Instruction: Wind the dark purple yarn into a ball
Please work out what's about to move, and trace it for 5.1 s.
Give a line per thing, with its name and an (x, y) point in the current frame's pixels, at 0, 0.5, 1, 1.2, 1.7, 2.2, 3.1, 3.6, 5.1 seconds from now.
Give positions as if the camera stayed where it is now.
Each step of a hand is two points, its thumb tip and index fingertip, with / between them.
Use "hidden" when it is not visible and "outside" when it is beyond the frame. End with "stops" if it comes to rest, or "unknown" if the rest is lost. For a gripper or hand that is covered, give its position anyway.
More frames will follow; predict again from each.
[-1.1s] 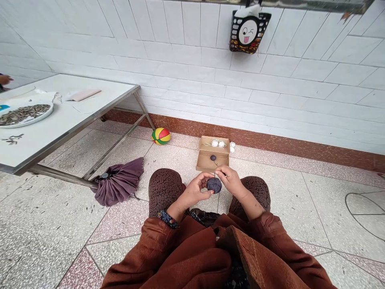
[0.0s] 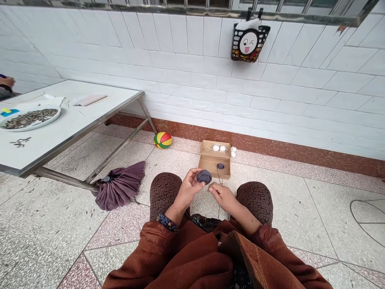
large dark purple yarn ball: (204, 177) (208, 181) (203, 177) (202, 178) (212, 185) (203, 179) (203, 178) (206, 180) (216, 194)
left hand: (206, 183)/(202, 171) (211, 191)/(209, 177) (205, 183)/(199, 169) (204, 183)/(199, 171) (212, 194)/(209, 172) (205, 185)/(200, 170) (205, 183)/(199, 170) (207, 188)/(202, 167) (215, 203)/(215, 178)
right hand: (209, 188)/(209, 193) (212, 184)/(210, 186) (208, 189)/(207, 193) (203, 201)/(203, 204) (216, 177)/(214, 182) (207, 203)/(207, 205) (206, 202)/(205, 204) (211, 185)/(210, 190) (219, 182)/(215, 185)

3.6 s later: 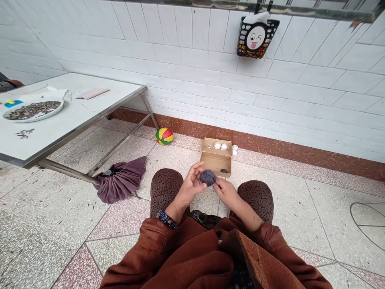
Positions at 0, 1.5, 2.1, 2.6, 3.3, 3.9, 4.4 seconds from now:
large dark purple yarn ball: (208, 177) (217, 191) (202, 175) (210, 181) (213, 190) (206, 178) (207, 180)
left hand: (208, 185)/(204, 164) (216, 200)/(217, 175) (204, 181)/(198, 164) (208, 188)/(208, 167) (212, 199)/(213, 174) (207, 183)/(202, 166) (207, 186)/(205, 166)
right hand: (212, 183)/(211, 187) (220, 180)/(217, 183) (205, 204)/(206, 207) (213, 182)/(211, 185) (220, 169)/(218, 173) (207, 199)/(206, 202) (212, 181)/(211, 185)

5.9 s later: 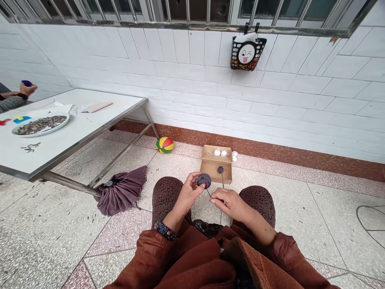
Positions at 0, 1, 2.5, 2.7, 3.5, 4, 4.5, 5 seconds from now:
large dark purple yarn ball: (204, 181) (211, 172) (207, 133) (209, 136) (217, 133) (226, 139) (215, 131) (215, 135)
left hand: (206, 185)/(202, 175) (214, 179)/(210, 168) (209, 134)/(206, 129) (211, 138)/(209, 133) (219, 136)/(217, 131) (224, 140)/(225, 135) (213, 131)/(213, 129) (217, 136)/(215, 132)
right hand: (212, 201)/(211, 204) (216, 178)/(214, 181) (208, 147)/(210, 152) (210, 144)/(211, 148) (218, 139)/(218, 143) (229, 135)/(228, 140) (222, 143)/(220, 146) (222, 141)/(218, 145)

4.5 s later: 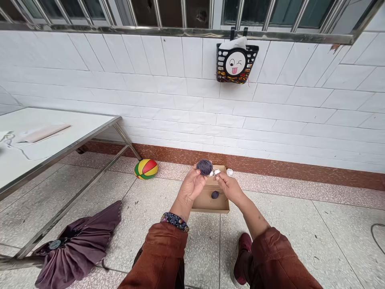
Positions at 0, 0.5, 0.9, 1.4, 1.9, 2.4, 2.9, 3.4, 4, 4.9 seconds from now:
large dark purple yarn ball: (205, 167) (206, 169) (219, 178) (211, 172) (215, 174) (216, 181) (208, 172) (216, 188) (206, 173) (204, 172)
left hand: (201, 169)/(202, 162) (208, 171)/(205, 164) (217, 182)/(218, 169) (214, 179)/(211, 167) (215, 180)/(215, 166) (217, 189)/(218, 175) (210, 177)/(209, 164) (214, 196)/(218, 172) (208, 179)/(207, 167) (207, 177)/(206, 166)
right hand: (216, 178)/(214, 182) (215, 182)/(210, 186) (224, 174)/(221, 178) (219, 184)/(217, 190) (220, 176)/(220, 181) (223, 177)/(223, 182) (208, 188)/(211, 194) (225, 170)/(223, 174) (208, 193)/(210, 200) (206, 189)/(208, 195)

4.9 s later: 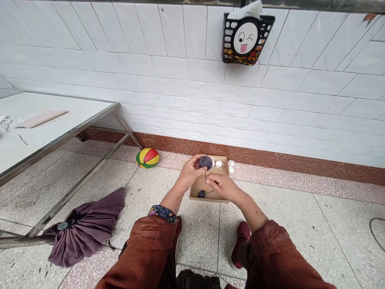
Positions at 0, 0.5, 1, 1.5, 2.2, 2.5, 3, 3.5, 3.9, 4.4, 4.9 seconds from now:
large dark purple yarn ball: (205, 163) (220, 181) (209, 166) (207, 167) (207, 164) (207, 166) (217, 176) (205, 166) (218, 177) (210, 167) (217, 178)
left hand: (208, 168)/(207, 157) (220, 187)/(224, 165) (211, 170)/(212, 159) (211, 172)/(209, 164) (207, 167)/(208, 158) (211, 172)/(210, 160) (216, 179)/(223, 164) (212, 171)/(209, 160) (217, 177)/(221, 166) (209, 169)/(211, 161) (217, 178)/(221, 168)
right hand: (207, 181)/(208, 186) (225, 163)/(223, 167) (213, 175)/(209, 177) (215, 173)/(213, 178) (217, 171)/(217, 176) (213, 176)/(213, 181) (221, 165)/(222, 171) (211, 178)/(211, 182) (221, 164)/(222, 169) (216, 172)/(217, 177) (219, 168)/(219, 171)

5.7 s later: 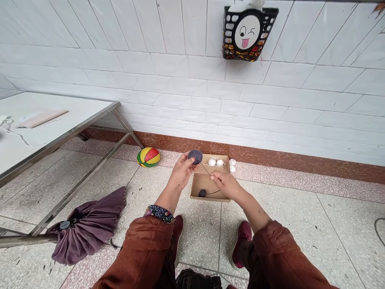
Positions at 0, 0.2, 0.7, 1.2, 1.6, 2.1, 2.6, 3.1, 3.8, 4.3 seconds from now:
large dark purple yarn ball: (195, 157) (197, 160) (219, 177) (205, 165) (216, 181) (203, 165) (220, 187) (202, 164) (213, 171) (208, 171)
left hand: (196, 158)/(193, 154) (200, 162)/(195, 155) (217, 182)/(218, 161) (208, 170)/(207, 161) (214, 187)/(220, 167) (207, 169)/(204, 160) (217, 196)/(224, 169) (205, 169)/(203, 158) (214, 178)/(215, 163) (213, 174)/(212, 165)
right hand: (210, 177)/(210, 182) (210, 179)/(209, 184) (222, 165)/(222, 170) (208, 180)/(210, 186) (225, 163)/(223, 168) (207, 182)/(210, 187) (230, 159)/(225, 164) (206, 183)/(208, 189) (218, 169)/(217, 174) (215, 174)/(213, 178)

